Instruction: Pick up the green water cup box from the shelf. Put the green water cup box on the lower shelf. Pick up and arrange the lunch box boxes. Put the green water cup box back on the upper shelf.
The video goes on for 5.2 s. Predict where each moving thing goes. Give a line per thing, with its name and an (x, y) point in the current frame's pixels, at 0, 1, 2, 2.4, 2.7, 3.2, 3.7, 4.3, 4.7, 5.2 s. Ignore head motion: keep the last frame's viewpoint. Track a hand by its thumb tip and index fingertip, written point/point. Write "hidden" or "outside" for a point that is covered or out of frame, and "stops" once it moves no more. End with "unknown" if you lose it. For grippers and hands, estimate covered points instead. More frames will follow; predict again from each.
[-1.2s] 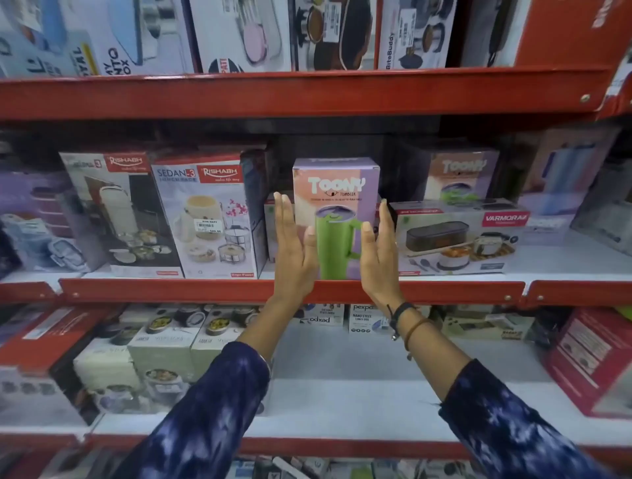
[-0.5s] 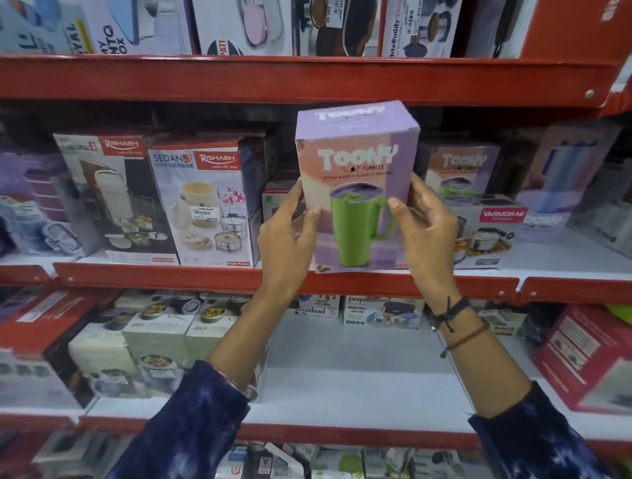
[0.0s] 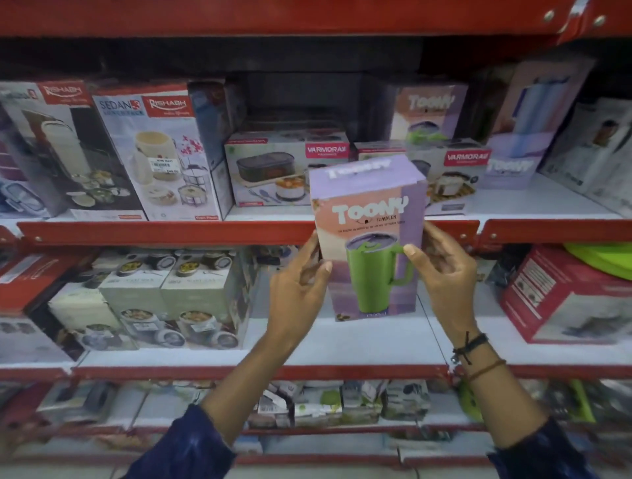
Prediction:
purple Toony green tumbler box: (368, 242) (365, 307) (365, 311) (365, 311) (365, 311) (365, 311) (365, 311) (365, 311) (365, 311) (370, 311)
Varmora lunch box carton: (439, 176) (439, 176) (424, 176) (400, 179) (359, 209) (318, 172) (289, 183) stops
left hand: (329, 264)/(317, 230) (338, 334)/(341, 310) (366, 189)/(357, 178) (324, 196)/(311, 171) (286, 228)/(275, 201) (245, 203)/(233, 164) (253, 207)/(238, 177) (297, 252)/(297, 234) (345, 320)/(327, 298) (345, 328)/(336, 309)
right hand: (407, 249)/(421, 219) (390, 317)/(396, 306) (481, 180)/(476, 176) (467, 196)/(480, 170) (431, 220)/(440, 194) (378, 175)/(406, 151) (337, 191)/(357, 172) (363, 217)/(375, 202) (404, 301)/(399, 294) (401, 329)/(398, 313)

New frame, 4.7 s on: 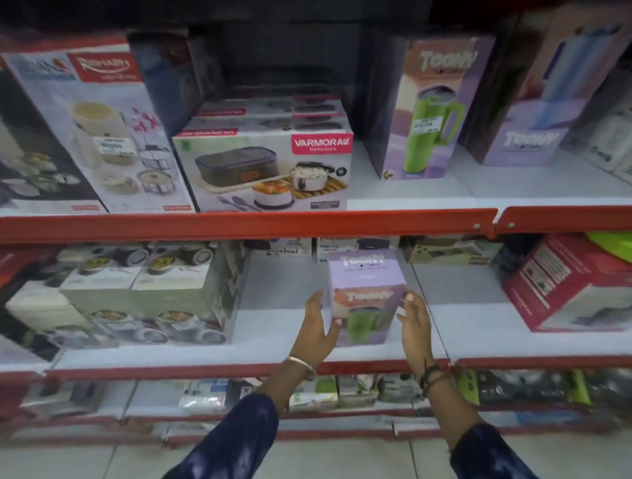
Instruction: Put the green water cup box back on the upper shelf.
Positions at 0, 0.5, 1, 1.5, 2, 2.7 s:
purple Toony green tumbler box: (365, 301) (368, 307) (388, 280) (414, 250) (484, 107) (444, 133)
left hand: (340, 319)/(321, 293) (341, 331)/(330, 306) (348, 287)/(344, 269) (372, 258)/(360, 230) (421, 151)/(413, 98) (411, 154)/(398, 118)
right hand: (406, 296)/(400, 288) (402, 328)/(399, 310) (444, 281)/(443, 264) (474, 258)/(470, 234) (507, 153)/(532, 124) (475, 151)/(490, 130)

